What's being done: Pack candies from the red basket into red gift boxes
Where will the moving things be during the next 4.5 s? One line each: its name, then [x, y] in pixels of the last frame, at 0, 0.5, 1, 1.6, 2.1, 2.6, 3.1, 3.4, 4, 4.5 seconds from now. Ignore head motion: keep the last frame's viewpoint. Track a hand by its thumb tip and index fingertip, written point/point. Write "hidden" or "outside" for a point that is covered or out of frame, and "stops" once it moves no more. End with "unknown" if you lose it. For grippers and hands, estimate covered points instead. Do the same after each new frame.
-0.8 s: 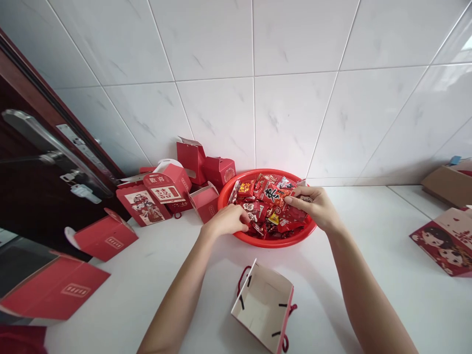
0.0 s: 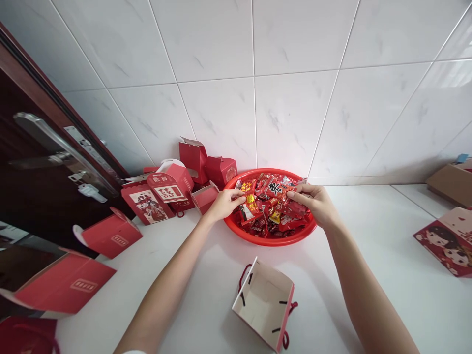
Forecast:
red, yellow and white candy packet: [249, 206] [249, 208] [239, 188] [246, 187] [247, 195] [246, 189] [255, 191] [259, 202] stops
left hand: [249, 198]/[248, 199] [245, 197]/[246, 198] [229, 183]/[234, 182] [237, 183]/[241, 181] [259, 181]/[259, 185] [237, 214]/[240, 213] [256, 205]/[254, 207] [254, 214]/[259, 206] [264, 205]/[260, 203] [261, 199]/[257, 197]

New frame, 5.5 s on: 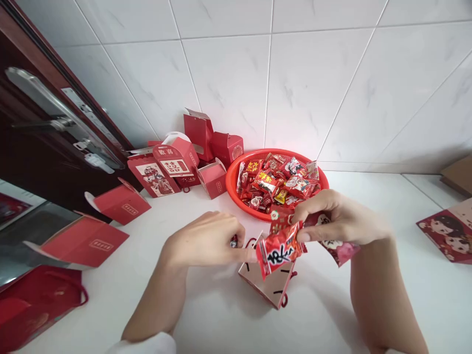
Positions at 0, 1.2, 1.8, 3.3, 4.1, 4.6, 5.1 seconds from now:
red gift box with rope handles and double-happiness panel: [265, 278] [252, 248] [255, 249] [256, 260] [261, 257] stops
bunch of red candy packets: [289, 243] [293, 275] [291, 279] [263, 257] [263, 246] [256, 256] [256, 256]
right hand: [296, 241]/[301, 243] [303, 276]/[311, 270] [294, 275]/[308, 275] [269, 244]/[275, 254] [270, 230]/[262, 233] [274, 232]/[268, 240] [260, 207]/[263, 199]

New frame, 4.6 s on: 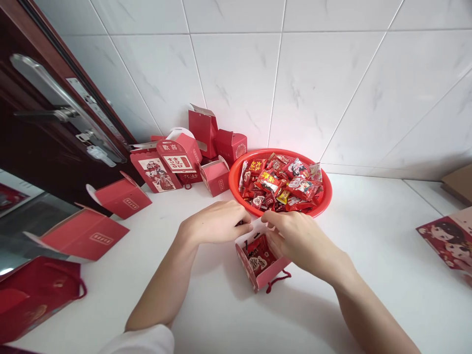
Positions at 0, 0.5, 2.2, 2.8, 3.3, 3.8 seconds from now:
red gift box with rope handles and double-happiness panel: [262, 259] [265, 257] [261, 255] [260, 270] [266, 282] [263, 277]
small dark wrapped candy: hidden [260, 203] [256, 250] [256, 250] [256, 250] hidden
left hand: [250, 225]/[236, 233] [253, 206]/[273, 187] [251, 224]/[253, 233] [240, 245]/[257, 246] [248, 253]/[256, 264] [250, 266]/[252, 250]
right hand: [277, 232]/[270, 239] [267, 205]/[269, 198] [279, 229]/[272, 237] [291, 252]/[282, 262] [284, 259]/[283, 244] [276, 266]/[271, 249]

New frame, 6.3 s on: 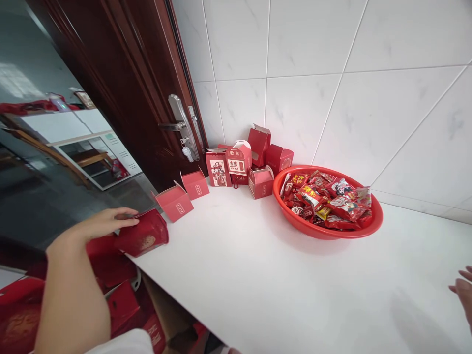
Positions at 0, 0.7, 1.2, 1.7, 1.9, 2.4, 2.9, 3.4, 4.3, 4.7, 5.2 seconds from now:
dark red gift box with rounded flaps and gold emblem: [142, 233] [293, 251] [303, 256] [300, 255] [299, 254] [286, 253] [273, 258] [272, 260] [285, 253] [290, 253] [296, 258]
left hand: [149, 206]/[140, 218] [290, 228]/[268, 228] [287, 223]/[292, 233] [289, 232]/[300, 238] [296, 233]/[300, 242] [282, 241]/[287, 242] [287, 245]/[277, 248] unknown

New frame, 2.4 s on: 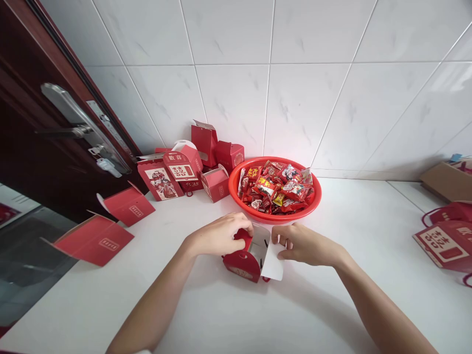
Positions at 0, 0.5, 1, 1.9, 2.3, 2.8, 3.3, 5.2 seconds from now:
dark red gift box with rounded flaps and gold emblem: [249, 256] [236, 268] [236, 270] [248, 257] [254, 254] [261, 256] [260, 259] [266, 249]
left hand: [245, 244]/[250, 243] [250, 247]/[241, 253] unknown
right hand: [280, 256]/[274, 247] [288, 245]/[277, 242] [258, 252]/[268, 257] [266, 245]/[246, 244] [269, 288]/[280, 293] [280, 277]/[277, 256] [273, 285]/[272, 252] unknown

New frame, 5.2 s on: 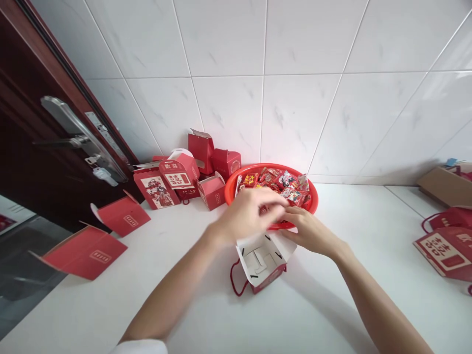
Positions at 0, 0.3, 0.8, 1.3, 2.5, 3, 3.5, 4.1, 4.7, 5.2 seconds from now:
red candy packet with white label: [253, 212] [253, 212] [262, 203] [266, 201] [268, 197] [266, 197] [266, 197] [275, 198] [279, 195] [280, 195]
left hand: [278, 215]/[284, 213] [249, 205]/[252, 205] [264, 214]/[259, 208] [278, 214]/[272, 207] [274, 208]/[270, 200] [266, 192]/[261, 200] [266, 194]/[265, 197] [238, 181]/[242, 182] [242, 196]/[246, 193] [241, 191]/[244, 195]

